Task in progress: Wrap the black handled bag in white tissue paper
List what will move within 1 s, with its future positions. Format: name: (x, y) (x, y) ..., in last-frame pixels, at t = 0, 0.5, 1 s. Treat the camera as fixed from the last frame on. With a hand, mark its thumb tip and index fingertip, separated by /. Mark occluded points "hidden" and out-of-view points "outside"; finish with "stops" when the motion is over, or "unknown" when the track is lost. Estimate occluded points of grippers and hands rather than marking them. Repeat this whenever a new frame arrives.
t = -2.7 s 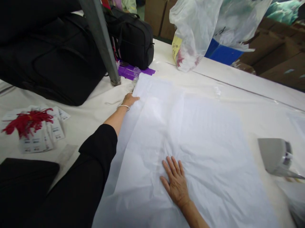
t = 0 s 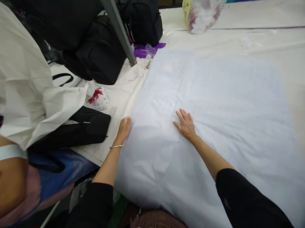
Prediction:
white tissue paper sheets: (206, 120) (209, 126) (206, 134)
left hand: (130, 119)/(132, 121) (135, 153)/(131, 156) (129, 154)/(127, 151)
right hand: (174, 122)/(176, 112) (174, 157)/(172, 143) (199, 199)/(202, 180)

